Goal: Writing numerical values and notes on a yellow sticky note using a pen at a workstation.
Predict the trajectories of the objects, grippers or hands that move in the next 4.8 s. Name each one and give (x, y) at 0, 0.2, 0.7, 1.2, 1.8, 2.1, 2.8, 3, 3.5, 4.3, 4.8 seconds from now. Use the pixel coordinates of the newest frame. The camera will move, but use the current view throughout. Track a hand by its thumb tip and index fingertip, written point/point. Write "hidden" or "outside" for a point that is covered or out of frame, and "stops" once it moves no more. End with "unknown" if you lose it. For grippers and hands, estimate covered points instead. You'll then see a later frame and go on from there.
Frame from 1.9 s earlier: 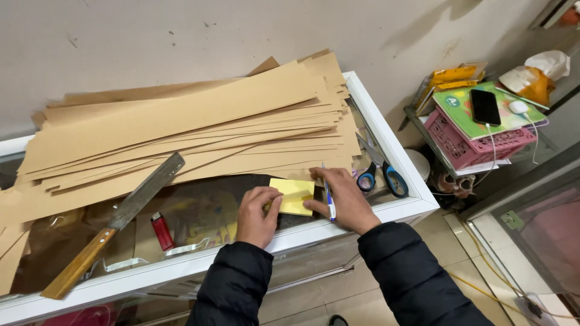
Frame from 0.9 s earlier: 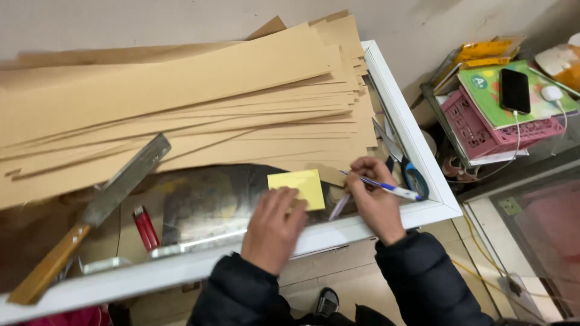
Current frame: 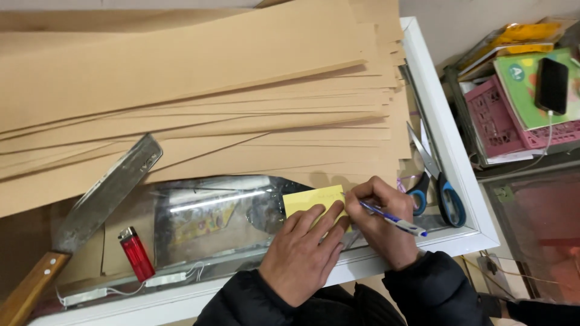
yellow sticky note pad: (316, 211) (315, 211) (315, 211) (316, 211) (316, 215) (325, 210) (326, 211) (326, 209) (326, 210) (332, 199) (329, 200)
blue and white ballpoint pen: (387, 216) (385, 215) (383, 218) (395, 218) (411, 205) (419, 205) (408, 209) (408, 209) (407, 206) (424, 207) (397, 211)
left hand: (342, 245)/(347, 217) (342, 243)/(346, 217) (341, 242)/(345, 217) (341, 244)/(345, 220) (299, 248)/(297, 212) (310, 237)/(305, 214) (309, 238)/(308, 213) (308, 237)/(307, 210) (308, 237)/(306, 210) (311, 236)/(311, 215) (310, 236)/(311, 215)
right hand: (350, 194)/(359, 205) (348, 193)/(356, 204) (349, 196)/(353, 205) (360, 194)/(366, 205) (380, 181)/(386, 177) (386, 181)/(390, 183) (388, 177)/(370, 175) (389, 178)/(370, 174) (391, 179)/(385, 163) (393, 183)/(377, 173) (358, 188)/(368, 197)

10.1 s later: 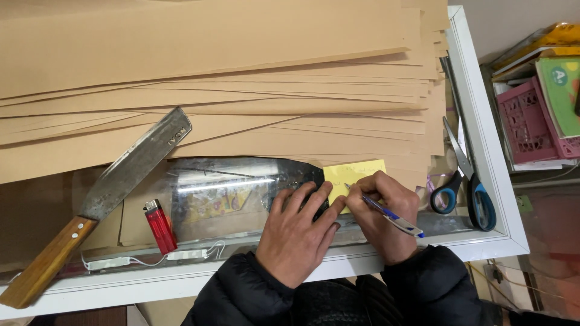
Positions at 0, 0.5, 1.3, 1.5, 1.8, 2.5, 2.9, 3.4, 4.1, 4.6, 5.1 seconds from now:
blue and white ballpoint pen: (385, 211) (387, 211) (388, 210) (388, 210) (394, 212) (391, 211) (392, 211) (433, 212) (405, 216) (399, 216) (397, 216)
left hand: (337, 223)/(342, 197) (337, 222)/(342, 198) (337, 222)/(343, 197) (337, 222)/(342, 198) (336, 221)/(342, 198) (336, 221)/(342, 198) (335, 221)/(341, 198) (337, 222)/(338, 199) (362, 241)/(359, 206) stops
right hand: (358, 187)/(360, 196) (362, 187)/(363, 195) (363, 185)/(364, 194) (363, 186)/(364, 195) (364, 187)/(364, 194) (367, 185)/(367, 195) (367, 188)/(368, 196) (399, 182)/(402, 189) (370, 191)/(378, 198) (369, 187)/(371, 198) (369, 188)/(372, 198)

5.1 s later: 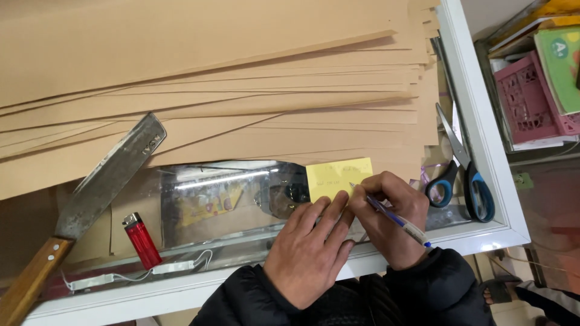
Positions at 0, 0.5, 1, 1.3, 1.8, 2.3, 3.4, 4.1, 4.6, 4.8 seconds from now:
blue and white ballpoint pen: (391, 216) (393, 217) (393, 217) (396, 217) (396, 216) (395, 217) (400, 215) stops
right hand: (359, 186)/(363, 197) (365, 187)/(366, 199) (366, 187)/(368, 200) (368, 187)/(369, 198) (369, 187)/(369, 197) (366, 187)/(366, 197) (370, 186)/(373, 198) (376, 188)/(377, 200) stops

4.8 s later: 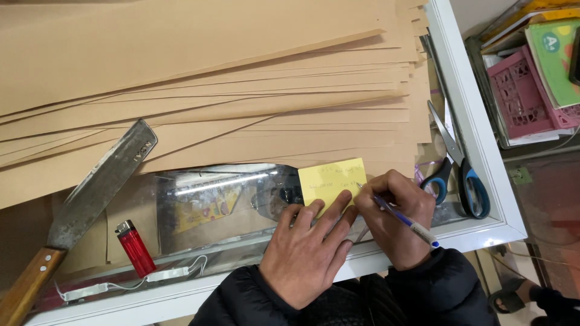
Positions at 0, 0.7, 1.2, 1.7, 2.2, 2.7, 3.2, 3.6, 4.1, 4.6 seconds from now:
blue and white ballpoint pen: (397, 214) (399, 213) (415, 218) (361, 227) (357, 225) (353, 225) (352, 225) (355, 223) (365, 227) (359, 227)
left hand: (352, 242)/(356, 206) (352, 242)/(355, 205) (329, 251)/(326, 223) (321, 255)/(319, 225) stops
right hand: (372, 186)/(374, 200) (373, 187)/(374, 196) (381, 184)/(388, 192) (327, 203)/(333, 215) (323, 201)/(327, 213) (320, 201)/(323, 210) (322, 201)/(324, 212) (324, 196)/(326, 209) (329, 196)/(333, 208) (326, 198)/(332, 212)

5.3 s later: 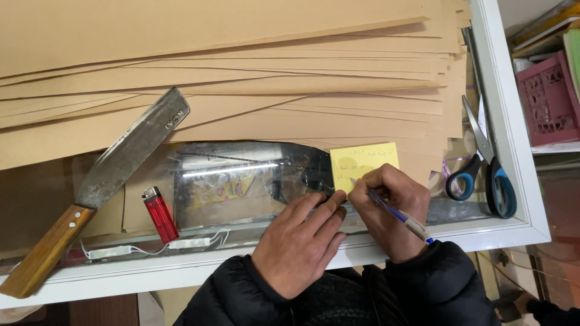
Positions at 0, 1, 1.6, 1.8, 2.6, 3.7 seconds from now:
blue and white ballpoint pen: (391, 210) (398, 212) (448, 207) (435, 208) (400, 215) (399, 216)
left hand: (346, 234)/(344, 210) (345, 234)/(345, 211) (364, 233)/(358, 198) (354, 229)/(353, 197) stops
right hand: (362, 182)/(366, 195) (366, 181)/(368, 190) (406, 181)/(416, 188) (391, 186)/(401, 194) (368, 189)/(369, 198) (369, 187)/(372, 199)

